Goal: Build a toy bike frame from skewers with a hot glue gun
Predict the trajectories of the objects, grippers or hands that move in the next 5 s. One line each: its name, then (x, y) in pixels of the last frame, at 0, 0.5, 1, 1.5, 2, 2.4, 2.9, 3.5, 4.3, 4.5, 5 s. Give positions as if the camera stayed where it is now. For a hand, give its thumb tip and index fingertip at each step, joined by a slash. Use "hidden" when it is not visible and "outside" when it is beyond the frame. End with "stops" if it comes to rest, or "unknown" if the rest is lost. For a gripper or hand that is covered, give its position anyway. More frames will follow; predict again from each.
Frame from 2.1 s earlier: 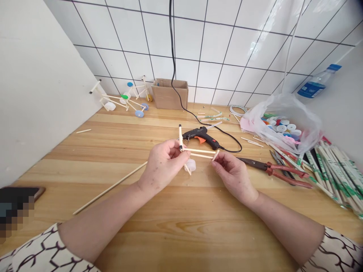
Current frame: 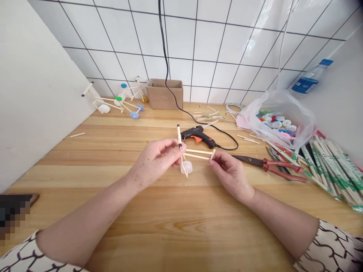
skewer toy bike frame with white cap wheel: (186, 153) (186, 153) (187, 154) (189, 155) (191, 150) (190, 148) (190, 149) (190, 151) (190, 151) (190, 150) (190, 147)
left hand: (191, 148)/(185, 155) (186, 146)/(184, 159) (184, 151)/(188, 153) (187, 156)/(191, 153) (190, 173)/(181, 153) (188, 167)/(186, 163) (186, 164)/(186, 160) (185, 163)/(186, 158) (184, 162)/(186, 155) (186, 164)/(186, 158) (186, 166)/(185, 161)
right hand: (210, 161)/(210, 163) (210, 161)/(210, 164) (210, 163)/(211, 167) (211, 163)/(213, 168) (212, 163)/(212, 168) (212, 164)/(212, 168) (212, 165)/(213, 170) stops

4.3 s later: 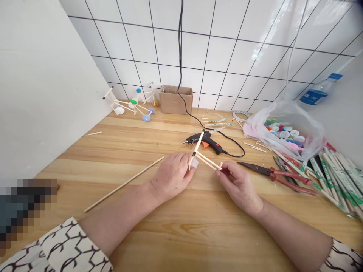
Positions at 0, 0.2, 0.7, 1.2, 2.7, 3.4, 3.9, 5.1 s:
skewer toy bike frame with white cap wheel: (198, 155) (198, 154) (198, 152) (198, 152) (218, 159) (219, 163) (220, 163) (215, 172)
short wooden skewer piece: (220, 165) (220, 165) (220, 165) (219, 165) (202, 191) stops
left hand: (192, 166)/(194, 158) (193, 168)/(194, 162) (194, 169)/(192, 165) (193, 169)/(193, 165) (204, 174)/(196, 160) (207, 174)/(206, 173) (207, 177)/(208, 174) (208, 175)/(210, 183)
right hand: (218, 171)/(220, 176) (219, 170)/(220, 176) (218, 171)/(219, 176) (218, 171)/(219, 177) (218, 166)/(212, 171) (220, 165)/(221, 165) (220, 165)/(216, 173) (215, 180)/(210, 184)

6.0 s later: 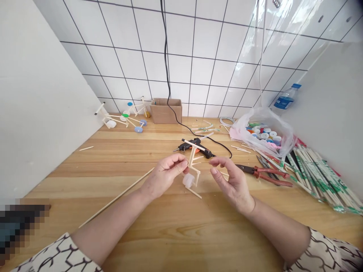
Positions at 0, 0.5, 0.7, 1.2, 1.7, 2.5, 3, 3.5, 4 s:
skewer toy bike frame with white cap wheel: (192, 162) (191, 172) (188, 170) (186, 173) (189, 171) (179, 164) (181, 179) (185, 183) (187, 184)
short wooden skewer piece: (195, 193) (195, 193) (195, 193) (195, 193) (195, 193) (195, 195) (204, 179) (205, 184) (207, 190)
left hand: (188, 162)/(189, 168) (191, 168)/(189, 174) (189, 166)/(188, 171) (186, 162)/(183, 171) (191, 171)/(191, 168) (183, 158)/(180, 165) (190, 170)/(180, 179) (187, 171)/(182, 171) (187, 173)/(183, 170)
right hand: (213, 170)/(210, 165) (199, 173)/(197, 177) (197, 173)/(196, 178) (195, 172)/(194, 178) (198, 172)/(193, 177) (203, 197)/(200, 199) (211, 184)/(210, 188) (211, 187)/(212, 196) (211, 189)/(214, 199)

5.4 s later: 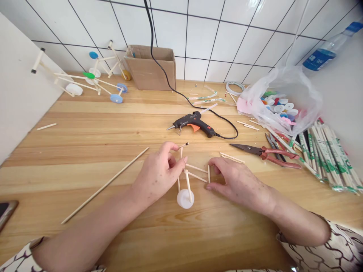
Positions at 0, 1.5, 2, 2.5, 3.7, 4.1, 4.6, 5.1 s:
short wooden skewer piece: (209, 176) (211, 177) (215, 178) (215, 178) (212, 178) (218, 165) hidden hidden
shorter wooden skewer piece: hidden hidden hidden hidden hidden (213, 179) (207, 175) (206, 174)
left hand: (186, 158)/(180, 153) (185, 155)/(178, 151) (174, 170)/(165, 158) (168, 166)/(165, 156) (179, 180)/(181, 162) stops

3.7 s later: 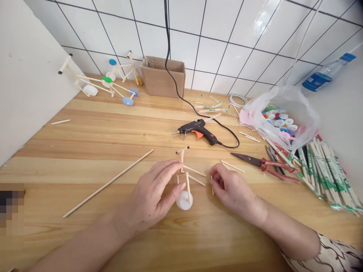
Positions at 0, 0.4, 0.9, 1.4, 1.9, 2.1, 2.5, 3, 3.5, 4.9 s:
short wooden skewer piece: (212, 185) (219, 171) stops
shorter wooden skewer piece: hidden (213, 186) (207, 181) stops
right hand: (215, 181)/(211, 179) (218, 193)/(212, 182) (213, 188)/(206, 177) (211, 187)/(205, 176) stops

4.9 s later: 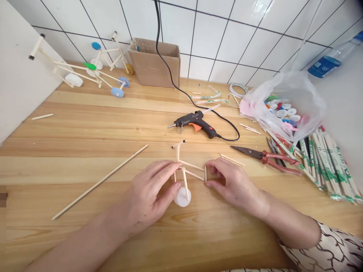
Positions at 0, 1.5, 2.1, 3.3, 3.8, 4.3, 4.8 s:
short wooden skewer piece: hidden (219, 164) (219, 164) (219, 165) (219, 171) (216, 173) (215, 173)
right hand: (210, 180)/(206, 171) (226, 167)/(222, 163) (240, 160)/(238, 161) (225, 168)/(223, 170) (225, 168)/(224, 175) (223, 170)/(221, 176) (223, 171)/(221, 177)

